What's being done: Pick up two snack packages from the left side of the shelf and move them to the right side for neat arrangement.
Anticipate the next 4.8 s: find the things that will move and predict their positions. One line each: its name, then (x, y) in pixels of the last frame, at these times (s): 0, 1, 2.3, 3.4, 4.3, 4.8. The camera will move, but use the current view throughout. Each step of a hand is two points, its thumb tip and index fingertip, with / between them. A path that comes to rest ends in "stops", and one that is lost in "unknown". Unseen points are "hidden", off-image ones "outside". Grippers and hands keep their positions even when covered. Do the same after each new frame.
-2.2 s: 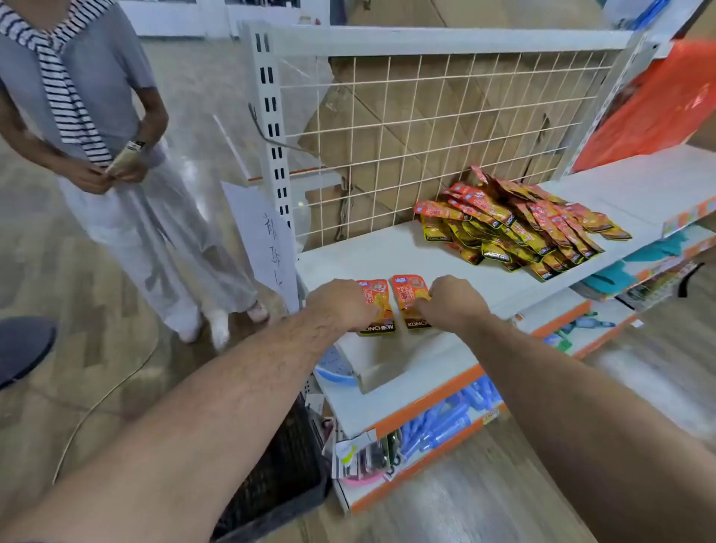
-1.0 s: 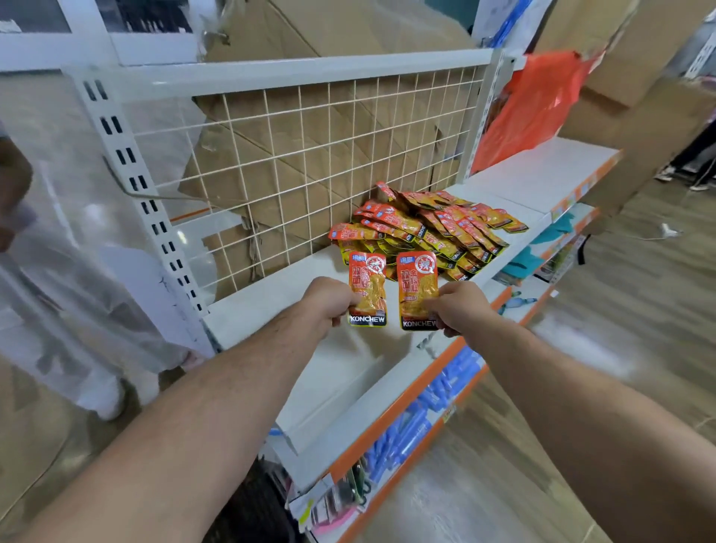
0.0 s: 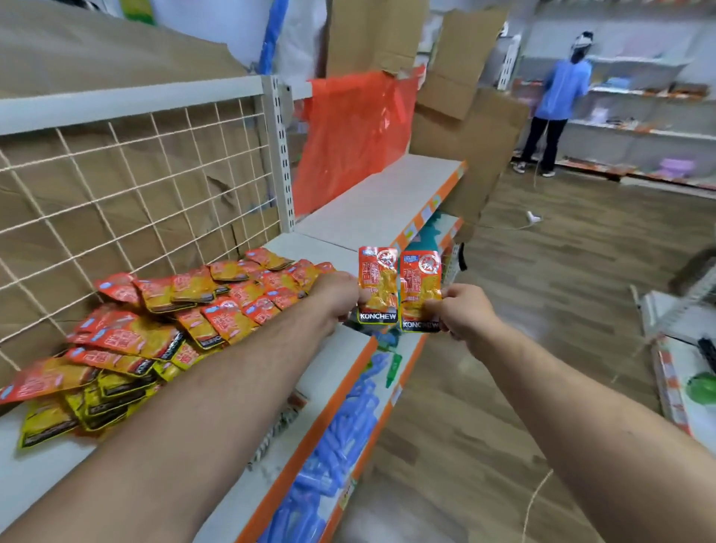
red and yellow snack packet: (378, 286) (480, 208) (455, 153) (399, 174) (357, 203) (355, 203)
red and yellow snack packet: (421, 291) (526, 207) (485, 145) (413, 164) (378, 185) (369, 189)
left hand: (367, 297)/(362, 293) (476, 211)/(471, 207) (454, 155)/(453, 152) (403, 175)/(405, 175) (362, 198)/(355, 205) (357, 202)/(352, 203)
right hand: (424, 304)/(433, 308) (527, 217)/(532, 218) (487, 152)/(491, 151) (418, 164)/(420, 165) (381, 185)/(388, 183) (371, 188)/(379, 185)

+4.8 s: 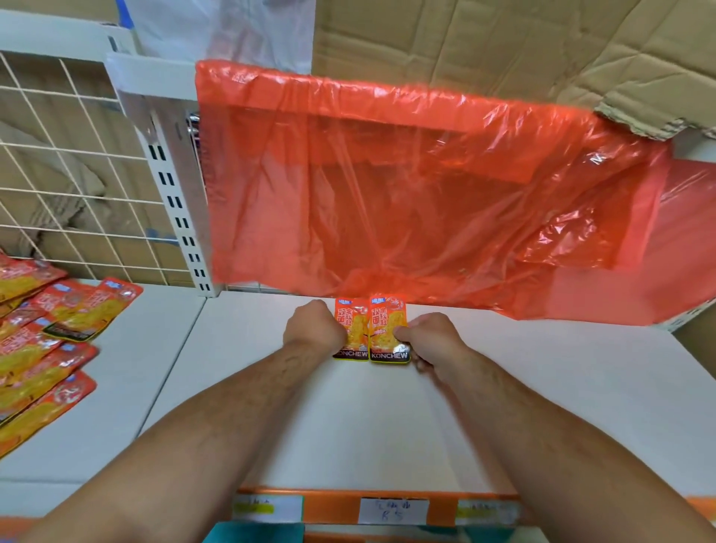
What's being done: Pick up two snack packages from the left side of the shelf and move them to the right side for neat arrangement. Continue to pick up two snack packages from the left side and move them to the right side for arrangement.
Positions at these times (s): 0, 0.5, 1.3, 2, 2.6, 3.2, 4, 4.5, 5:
red and yellow snack packet: (388, 329) (374, 328) stops
red and yellow snack packet: hidden hidden (43, 376) (43, 376) (43, 376) (51, 384) (71, 372) (212, 365) (389, 347)
red and yellow snack packet: (43, 412) (43, 412) (43, 412) (43, 412) (43, 412) (91, 403) (162, 354) (271, 354) (436, 345)
left hand: (335, 332)/(329, 326) (342, 331)/(329, 323) (319, 329)/(309, 332) (144, 429)/(131, 409) outside (58, 396)/(43, 379) (81, 365)/(50, 377) (220, 364)/(215, 359) (376, 343)/(369, 342)
right hand: (394, 332)/(408, 339) (379, 326)/(391, 337) (360, 331)/(371, 308) (219, 432)/(218, 372) (42, 427)/(47, 402) (62, 418)/(109, 387) (173, 370)/(161, 373) (283, 370)/(288, 377) (447, 355)/(462, 360)

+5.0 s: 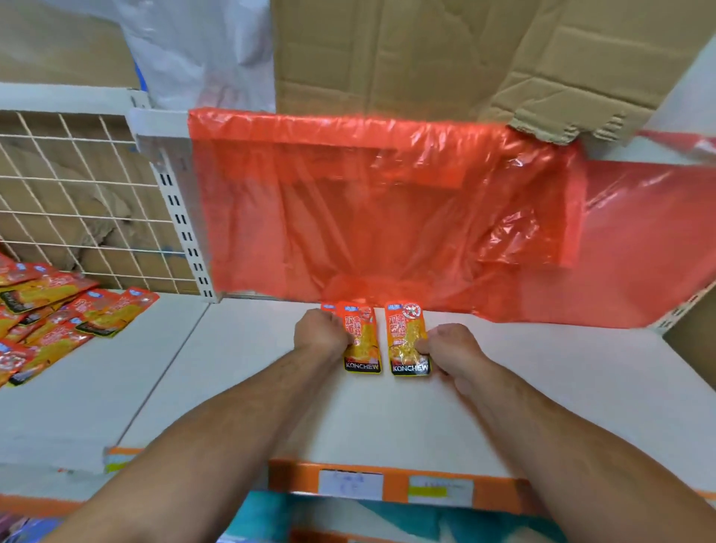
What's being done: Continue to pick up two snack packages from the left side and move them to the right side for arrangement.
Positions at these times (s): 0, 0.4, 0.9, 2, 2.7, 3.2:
red and yellow snack packet: (360, 338) (371, 333) (375, 330) (370, 324) stops
red and yellow snack packet: (407, 339) (423, 336) (418, 332) (393, 333) stops
left hand: (353, 338)/(346, 337) (361, 325)/(356, 321) (359, 322)/(357, 320) (328, 318)/(323, 319) (315, 341)/(307, 320) (213, 362)/(200, 335)
right hand: (416, 347)/(426, 350) (434, 342)/(442, 343) (427, 335)/(434, 336) (400, 331)/(408, 330) (339, 352)/(339, 321) (239, 369)/(238, 335)

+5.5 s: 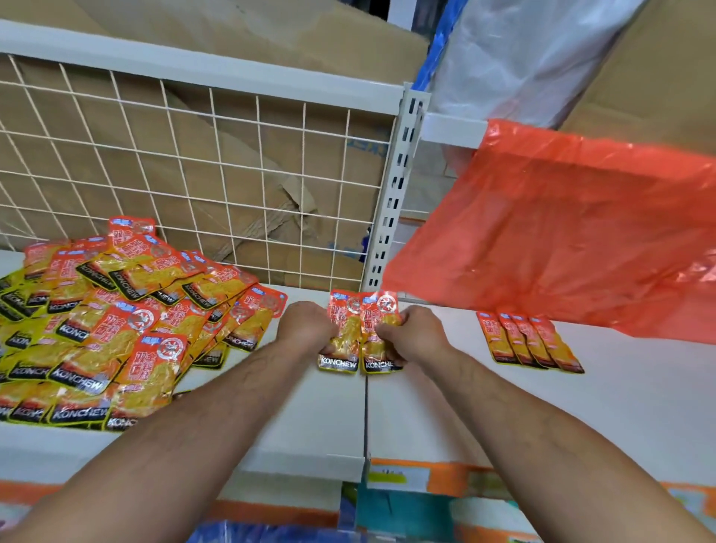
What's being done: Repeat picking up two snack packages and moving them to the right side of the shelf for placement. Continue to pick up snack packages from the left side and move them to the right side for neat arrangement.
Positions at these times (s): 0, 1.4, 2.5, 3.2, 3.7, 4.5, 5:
red and yellow snack packet: (342, 331) (546, 337) (600, 347) stops
red and yellow snack packet: (381, 333) (581, 345) stops
left hand: (336, 330)/(333, 329) (538, 334)/(541, 331) (594, 343)/(597, 340) (585, 340)/(581, 341) (592, 342)/(583, 345) (600, 346)/(561, 335) (481, 381)/(452, 359)
right hand: (375, 329)/(391, 340) (583, 347)/(598, 352) (652, 349)/(647, 352) (654, 348)/(652, 352) (651, 349)/(648, 353) (608, 356)/(595, 325) (508, 377)/(494, 340)

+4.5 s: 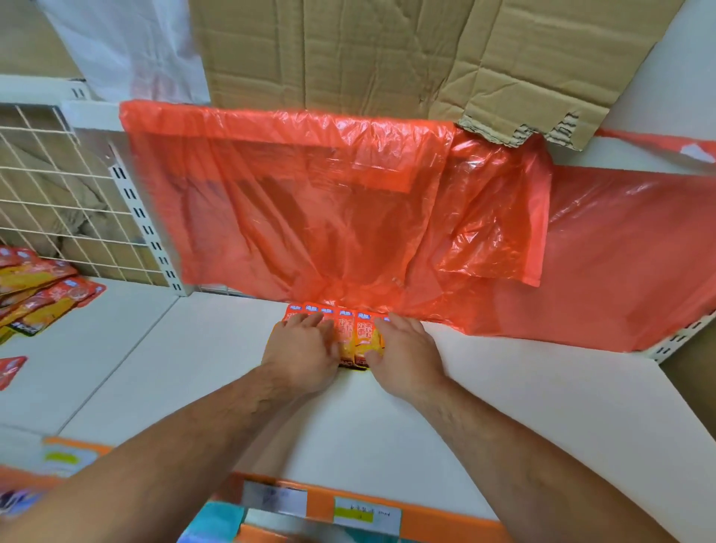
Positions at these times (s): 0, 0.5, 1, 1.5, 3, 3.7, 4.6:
red and yellow snack packet: (9, 371) (9, 371) (9, 371) outside outside (137, 384) (410, 347)
red and yellow snack packet: hidden (60, 310) (60, 310) (60, 310) (63, 345) (171, 393) (461, 363)
left hand: (337, 337)/(331, 327) (162, 371)/(165, 349) outside outside outside (114, 398)/(89, 399) (403, 349)/(392, 350)
right hand: (369, 350)/(376, 315) (210, 369)/(225, 331) outside/(19, 353) outside/(26, 328) (75, 359)/(73, 363) (193, 417)/(183, 425) (475, 379)/(481, 382)

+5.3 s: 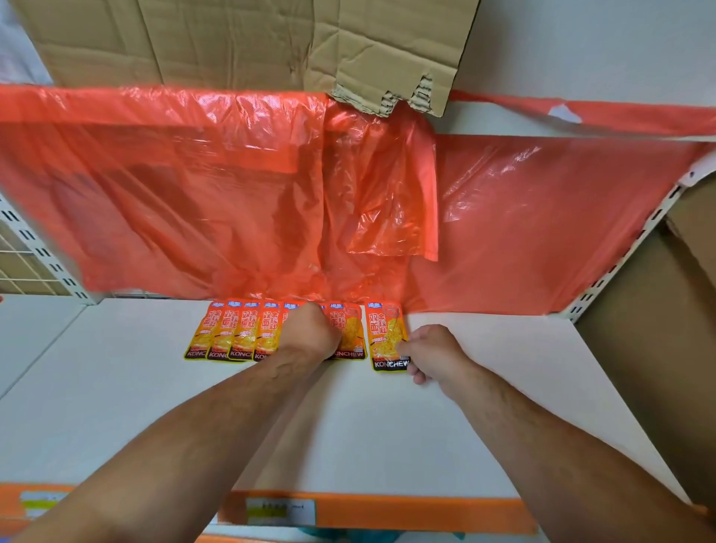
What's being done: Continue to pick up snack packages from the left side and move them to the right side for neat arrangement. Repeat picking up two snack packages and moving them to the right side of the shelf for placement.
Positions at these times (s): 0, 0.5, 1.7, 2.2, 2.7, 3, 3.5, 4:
red and yellow snack packet: (387, 337) (366, 329) (355, 328) (355, 328) hidden hidden hidden hidden
left hand: (329, 333)/(323, 340) (303, 316)/(299, 312) (268, 358)/(259, 337) (103, 416)/(109, 370) outside outside outside outside
right hand: (399, 348)/(405, 350) (380, 337)/(386, 345) (323, 343)/(339, 325) (154, 416)/(179, 356) outside outside outside outside

